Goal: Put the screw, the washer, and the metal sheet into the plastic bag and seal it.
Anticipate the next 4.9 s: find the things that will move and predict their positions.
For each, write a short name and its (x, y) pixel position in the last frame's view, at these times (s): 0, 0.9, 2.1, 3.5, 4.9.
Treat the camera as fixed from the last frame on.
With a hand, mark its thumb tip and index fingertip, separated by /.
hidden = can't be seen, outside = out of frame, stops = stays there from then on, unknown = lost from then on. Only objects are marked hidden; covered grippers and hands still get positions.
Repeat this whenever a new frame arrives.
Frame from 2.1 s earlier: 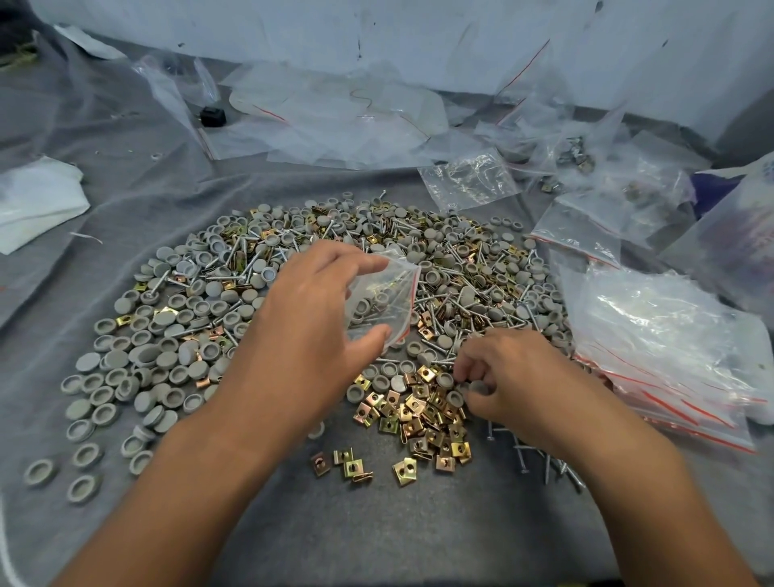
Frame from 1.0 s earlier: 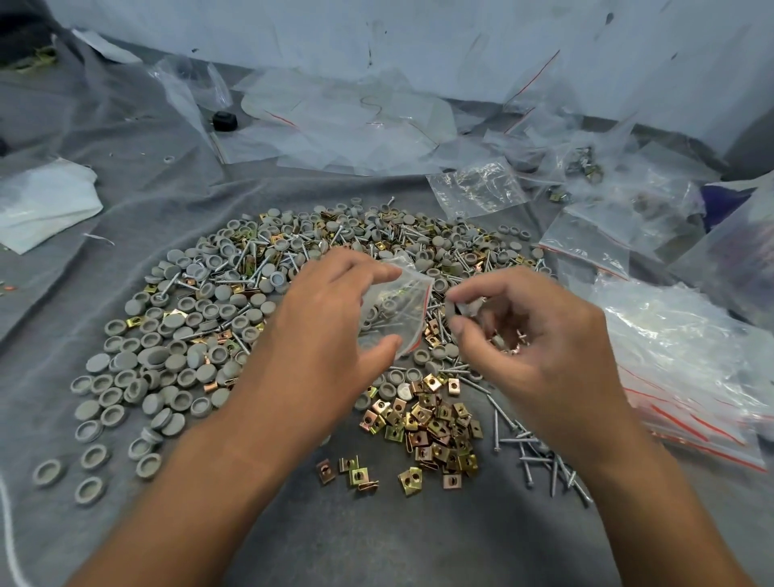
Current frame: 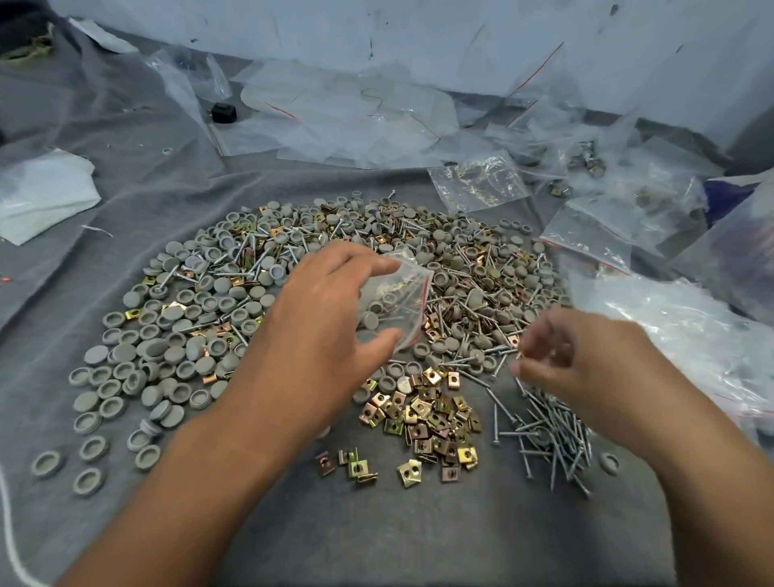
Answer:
right hand: (502, 362)/(520, 356) (525, 418)/(543, 391) (423, 286)/(440, 274) (400, 313)/(397, 294) (479, 408)/(486, 390)

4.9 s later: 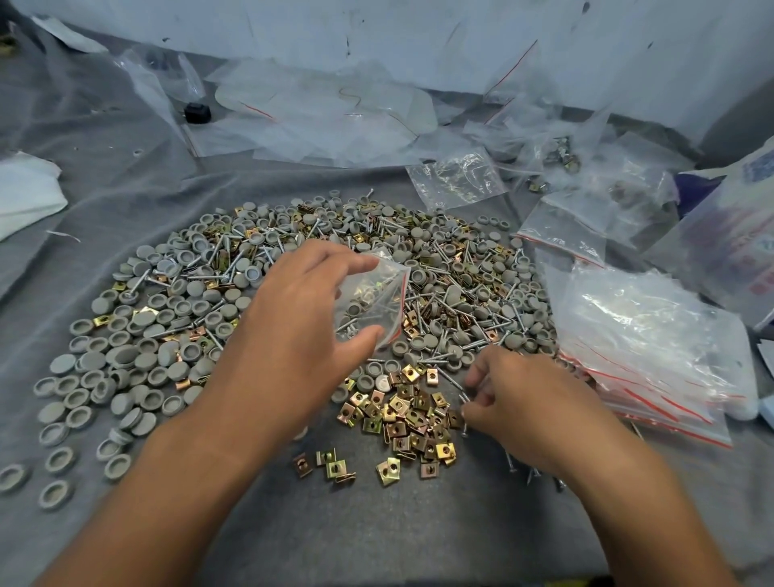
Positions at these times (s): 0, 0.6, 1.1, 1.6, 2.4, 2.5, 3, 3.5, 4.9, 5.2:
clear zip bag with red seal: (373, 300) (375, 303) (368, 300) (365, 276) (351, 285) (356, 282) (359, 295) (357, 295) (368, 300) (366, 307)
silver screw: (464, 411) (436, 285) hidden hidden hidden hidden hidden hidden hidden hidden
left hand: (388, 331)/(382, 252) (391, 336)/(384, 257) (390, 327)/(380, 256) (384, 308)/(377, 237) (337, 220)/(276, 172) (351, 232)/(295, 179) (367, 255)/(322, 193) (370, 246)/(315, 202) (374, 255)/(317, 194) (373, 258)/(313, 218)
right hand: (457, 403)/(463, 385) (440, 287)/(438, 277) (413, 279)/(399, 261) (416, 257)/(407, 230) (448, 237)/(428, 245) (435, 241)/(418, 248) (412, 248)/(395, 250) (383, 258)/(422, 237) (405, 256)/(439, 218) (388, 262)/(429, 207)

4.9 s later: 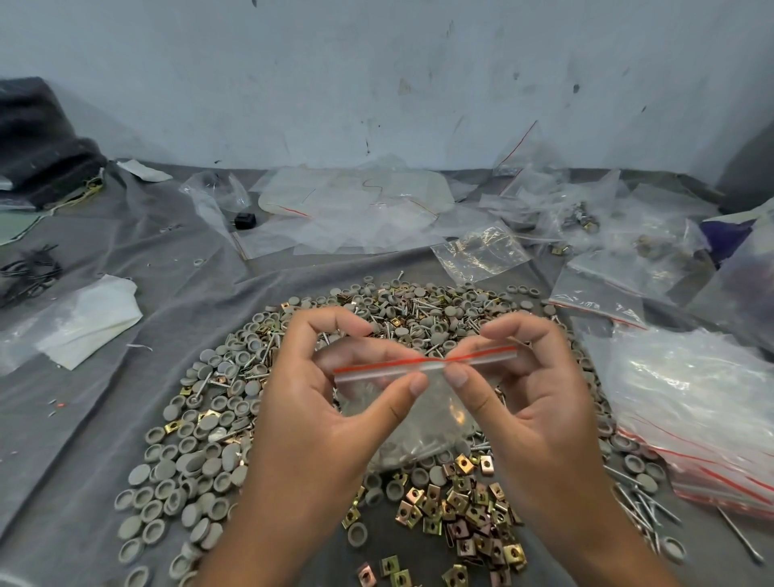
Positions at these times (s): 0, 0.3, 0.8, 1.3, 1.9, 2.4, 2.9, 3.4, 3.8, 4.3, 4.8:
clear zip bag with red seal: (426, 414) (424, 420) (419, 411) (430, 409) (500, 262) (576, 265) (632, 268) stops
small clear zip bag: hidden hidden hidden hidden hidden hidden (676, 383) (410, 322) (370, 347) (379, 346) (378, 331)
left hand: (428, 374)/(373, 325) (426, 373)/(372, 345) (416, 376)/(363, 341) (414, 374)/(392, 315) (349, 333)/(331, 292) (324, 323)/(315, 291) (347, 332)/(337, 300) (445, 379)/(446, 363) (413, 375)/(405, 386) (432, 397)/(418, 379) (378, 376)/(384, 390)
right hand: (454, 367)/(481, 330) (439, 376)/(471, 321) (457, 367)/(486, 332) (464, 371)/(500, 328) (533, 181)/(519, 166) (627, 259)/(617, 252) (675, 400)/(676, 409) (437, 330)/(409, 333) (424, 361)/(407, 367) (407, 395)/(415, 381) (446, 426)/(454, 430)

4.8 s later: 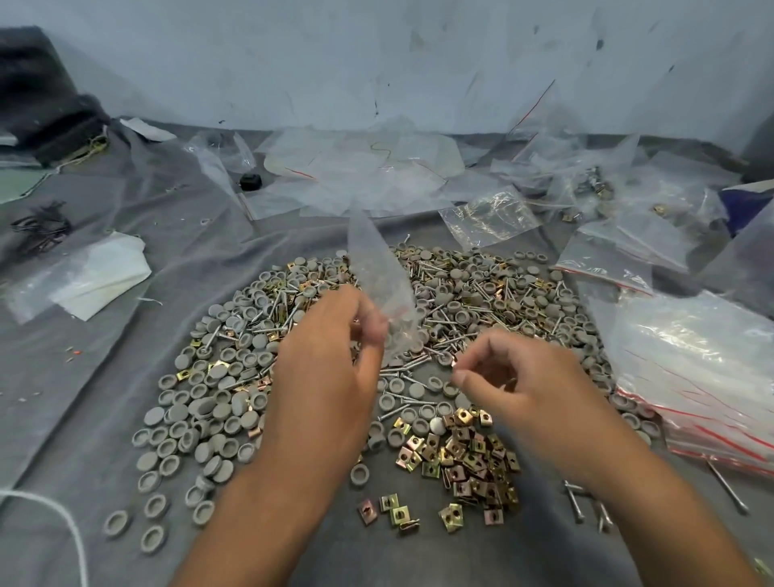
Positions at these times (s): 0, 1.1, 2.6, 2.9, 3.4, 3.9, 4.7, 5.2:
small clear zip bag: (382, 281) (399, 314) (407, 335) stops
brass sheet metal clip: hidden (465, 458) (433, 337) (433, 326) (432, 323) hidden hidden hidden
left hand: (382, 327)/(387, 336) (416, 361)/(414, 307) (440, 364)/(433, 313) (446, 361)/(439, 312) (444, 357)/(431, 309) (425, 351)/(419, 304) (427, 360)/(421, 308) (425, 363)/(419, 307)
right hand: (447, 377)/(455, 380) (441, 477)/(441, 423) (422, 352)/(426, 321) (436, 340)/(449, 317) (437, 335)/(451, 321) (406, 483)/(414, 428) (435, 374)/(431, 366) (435, 364)/(445, 365)

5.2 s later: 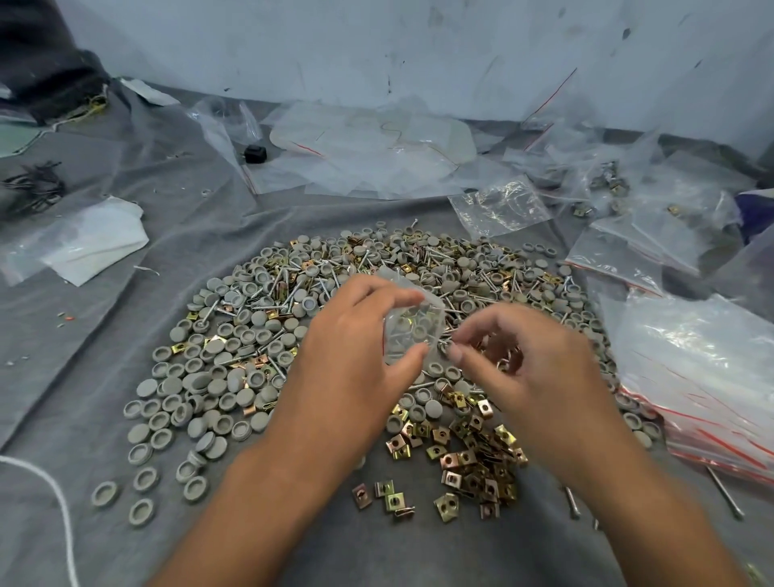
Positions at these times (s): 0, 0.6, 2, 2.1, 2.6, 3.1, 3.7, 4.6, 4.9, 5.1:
brass sheet metal clip: hidden (442, 418) (432, 309) (431, 311) (433, 323) (440, 318) (431, 328) hidden hidden hidden
left hand: (431, 350)/(428, 292) (423, 348)/(417, 290) (444, 333)/(433, 287) (444, 332)/(433, 289) (437, 337)/(440, 309) (443, 333)/(437, 295) (439, 348)/(433, 315) (410, 344)/(429, 309) (402, 301)/(422, 295) (408, 328)/(428, 299)
right hand: (442, 352)/(452, 353) (435, 414)/(430, 407) (440, 308)/(434, 319) (439, 311)/(431, 322) (442, 316)/(436, 328) (448, 314)/(444, 332) (443, 330)/(429, 340) (466, 343)/(485, 375) (455, 425)/(463, 422) (490, 408)/(487, 401)

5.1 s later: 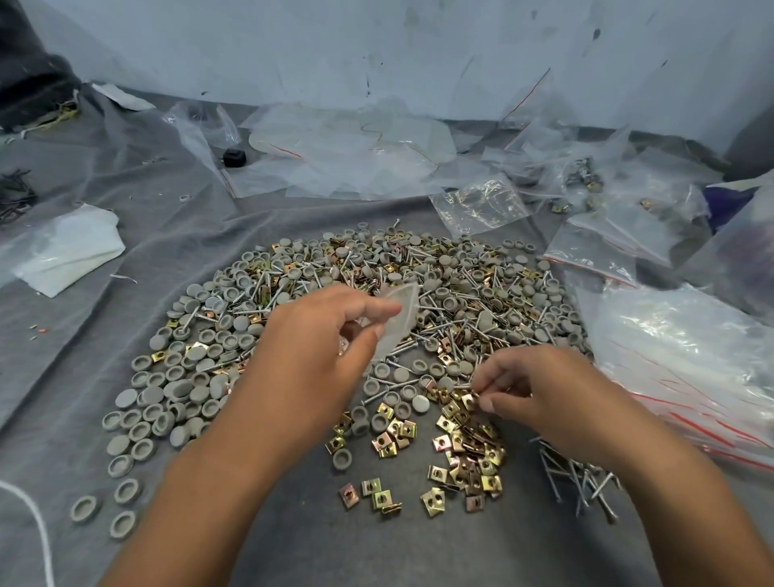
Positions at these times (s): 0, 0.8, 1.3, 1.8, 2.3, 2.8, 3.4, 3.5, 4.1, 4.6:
small clear zip bag: (397, 317) (425, 342) (432, 349) (430, 339) (427, 340) (424, 338) (417, 340) (416, 341) (431, 342) (433, 342)
silver screw: hidden (548, 412) (453, 326) (426, 344) (424, 344) (419, 344) hidden hidden hidden hidden
silver screw: hidden hidden hidden (522, 398) (522, 398) (516, 396) (433, 346) (428, 341) hidden hidden
left hand: (390, 327)/(409, 298) (436, 366)/(443, 302) (454, 377)/(458, 307) (446, 373)/(448, 297) (439, 371)/(444, 303) (438, 373)/(441, 297) (444, 373)/(448, 304) (437, 371)/(446, 302) (446, 375)/(446, 304) (446, 377)/(453, 302)
right hand: (475, 403)/(471, 396) (553, 414)/(540, 394) (461, 339)/(463, 321) (519, 402)/(535, 386) (510, 398)/(512, 387) (509, 398)/(527, 401) (432, 351)/(436, 340) (430, 355)/(429, 329) (528, 449)/(550, 424) (536, 395)/(532, 394)

